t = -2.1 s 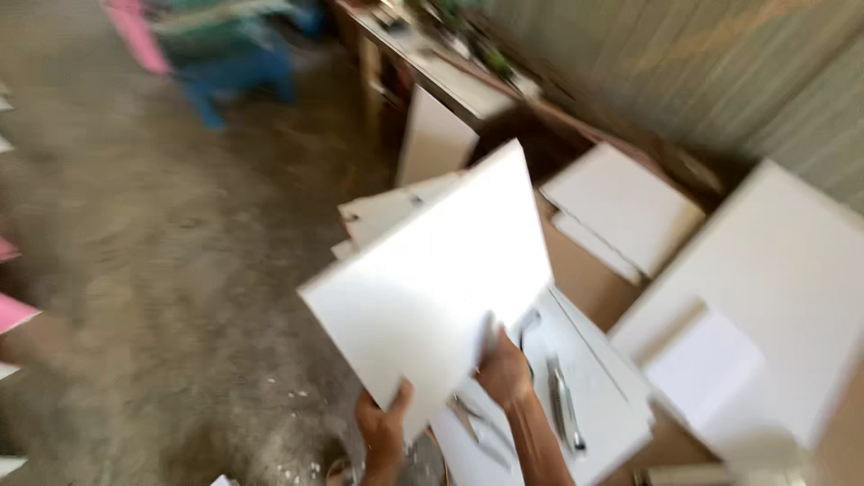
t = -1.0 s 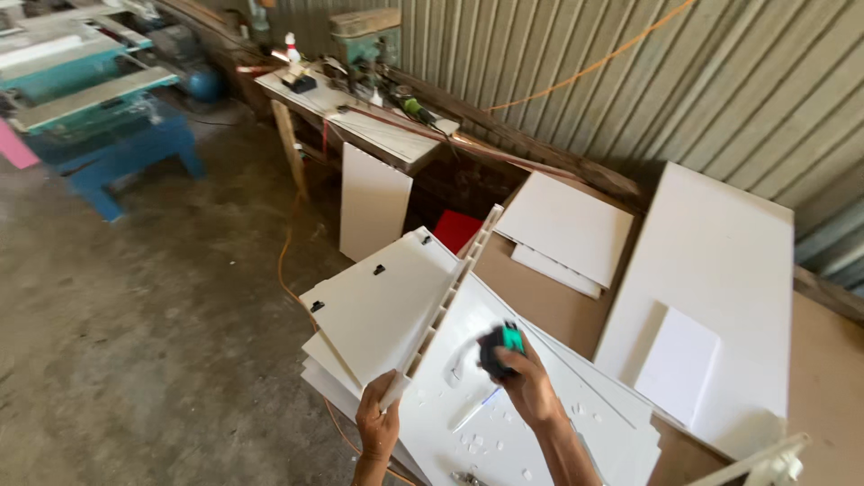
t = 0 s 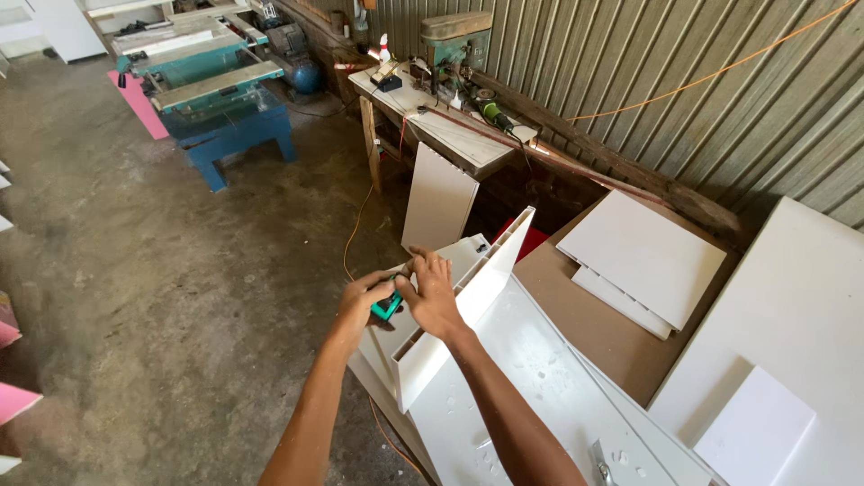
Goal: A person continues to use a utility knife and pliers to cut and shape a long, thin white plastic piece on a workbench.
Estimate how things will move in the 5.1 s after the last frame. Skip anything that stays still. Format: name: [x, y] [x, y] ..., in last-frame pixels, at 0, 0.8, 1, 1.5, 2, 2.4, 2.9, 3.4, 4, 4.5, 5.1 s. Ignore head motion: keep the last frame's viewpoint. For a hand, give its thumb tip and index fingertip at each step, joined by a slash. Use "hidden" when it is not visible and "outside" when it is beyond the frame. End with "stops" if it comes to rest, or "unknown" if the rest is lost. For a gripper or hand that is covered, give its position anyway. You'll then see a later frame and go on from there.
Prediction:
small white hollow plastic panel: [470, 304] [467, 299] [468, 302] [466, 301] [465, 302] [463, 300] [464, 301] [466, 299] [467, 302] [482, 328] [526, 397]
black and green tape measure: [387, 301] [334, 333] [417, 274] [425, 269] [424, 272] [422, 284] [437, 280] [436, 287] [439, 287] [377, 305] [399, 349]
left hand: [397, 290]/[401, 279] [366, 315]/[359, 342] [446, 263]/[431, 278] [448, 264]/[444, 279] [445, 267]/[446, 275] [442, 273]/[448, 284] [451, 271]/[457, 288] [457, 281]/[453, 293] [448, 283]/[452, 297] [389, 275]/[400, 286] [409, 324]/[400, 351]
right hand: [399, 278]/[404, 283] [423, 316]/[415, 325] [428, 325]/[418, 323] [428, 330]/[422, 320] [424, 335]/[422, 319] [426, 339]/[421, 321] [430, 338]/[425, 322] [433, 334]/[426, 320] [440, 336]/[426, 322] [474, 370]/[486, 346] [559, 457]/[573, 440]

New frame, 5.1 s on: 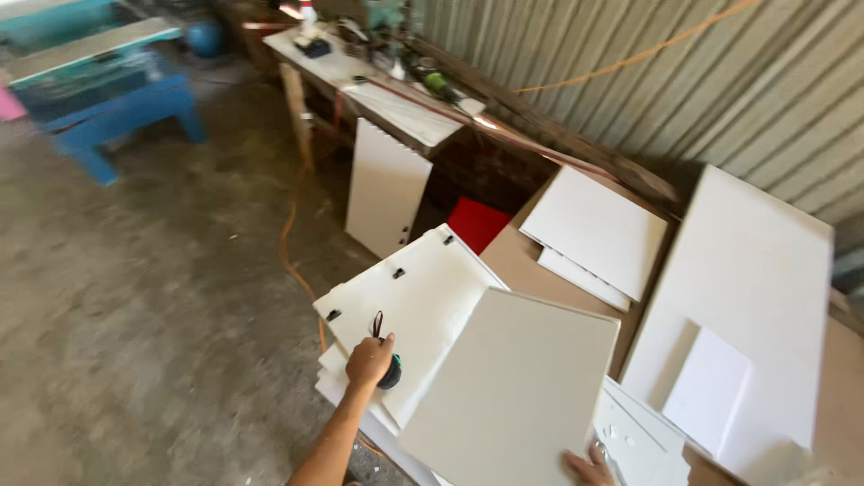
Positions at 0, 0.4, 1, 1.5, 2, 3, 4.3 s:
small white hollow plastic panel: [513, 389] [586, 363] [588, 259] stops
black and green tape measure: [387, 370] [405, 365] [427, 359] stops
blue and white pen: [522, 424] [522, 424] hidden hidden hidden [374, 287] [361, 289]
left hand: [393, 339]/[388, 369] [442, 341]/[434, 328] [372, 338]/[361, 303] [346, 328]/[341, 316] [345, 322]/[340, 317] [349, 341]/[331, 298] [366, 332]/[324, 313]
right hand: [561, 451]/[569, 430] [610, 430]/[622, 416] [588, 282]/[599, 283] [593, 305]/[592, 304] [515, 411]/[510, 389] [366, 284]/[350, 290] [347, 309]/[348, 312]

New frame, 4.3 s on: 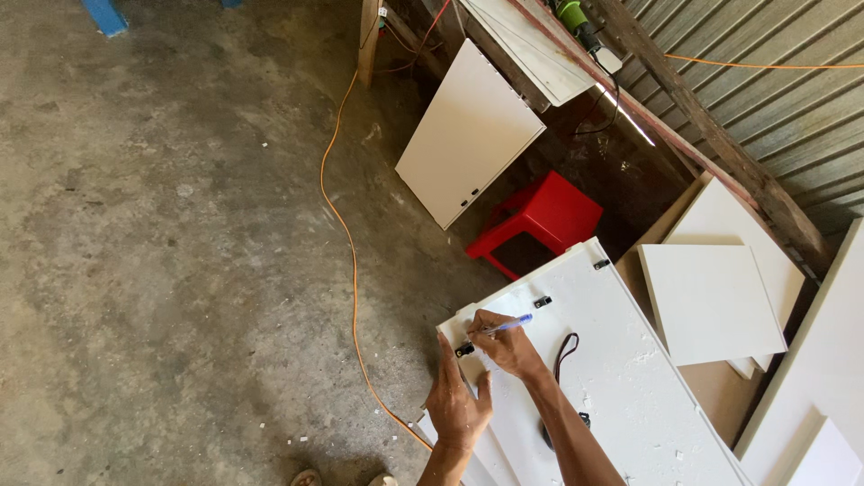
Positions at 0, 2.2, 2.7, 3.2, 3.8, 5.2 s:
blue and white pen: [501, 325] [520, 300] [517, 304] [516, 305] [510, 309] [579, 267]
right hand: [473, 344]/[475, 349] [529, 290]/[530, 287] [533, 301]/[527, 292] [527, 299]/[525, 291] [525, 303]/[524, 298] [586, 263]/[587, 259]

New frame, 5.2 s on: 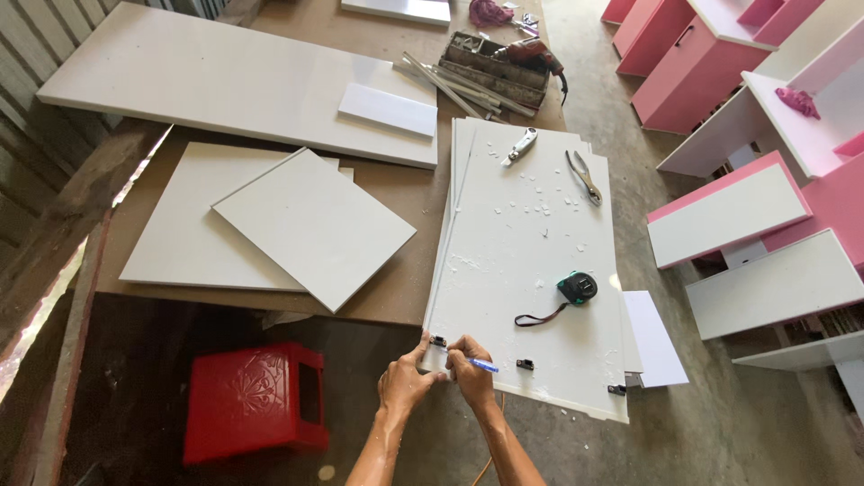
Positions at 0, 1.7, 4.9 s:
black and green tape measure: [578, 288] [546, 248] hidden
blue and white pen: [477, 363] [624, 260] hidden
large white panel with black clips: [529, 263] [529, 263] [745, 370]
left hand: [446, 382]/[431, 338] [539, 222]/[541, 235] outside
right hand: [452, 358]/[451, 361] [615, 272]/[613, 246] [617, 268]/[583, 287]

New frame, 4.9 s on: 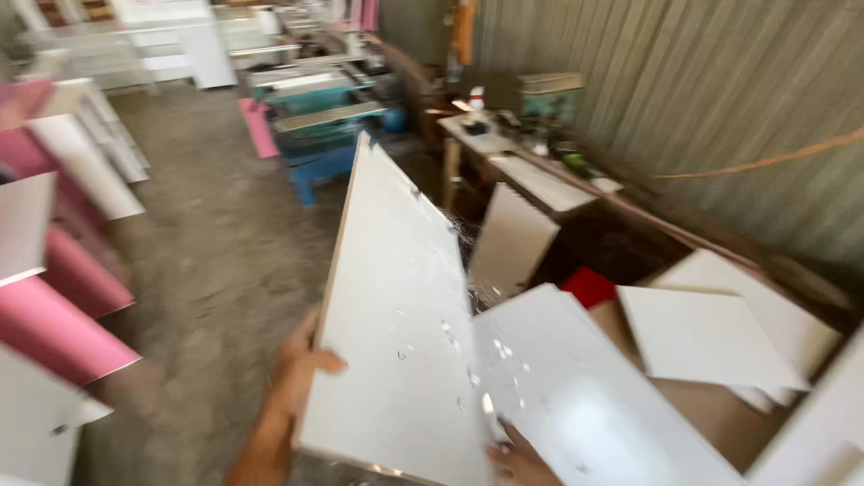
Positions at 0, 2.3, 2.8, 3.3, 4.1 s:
large white panel with black clips: [394, 331] [230, 377] [268, 344] [350, 288] [466, 238]
left hand: [337, 374]/[338, 316] [153, 434]/[155, 407] unknown
right hand: [487, 451]/[500, 424] [324, 399]/[331, 408] [336, 371]/[330, 376] [420, 326]/[420, 329] [487, 277]/[489, 279]

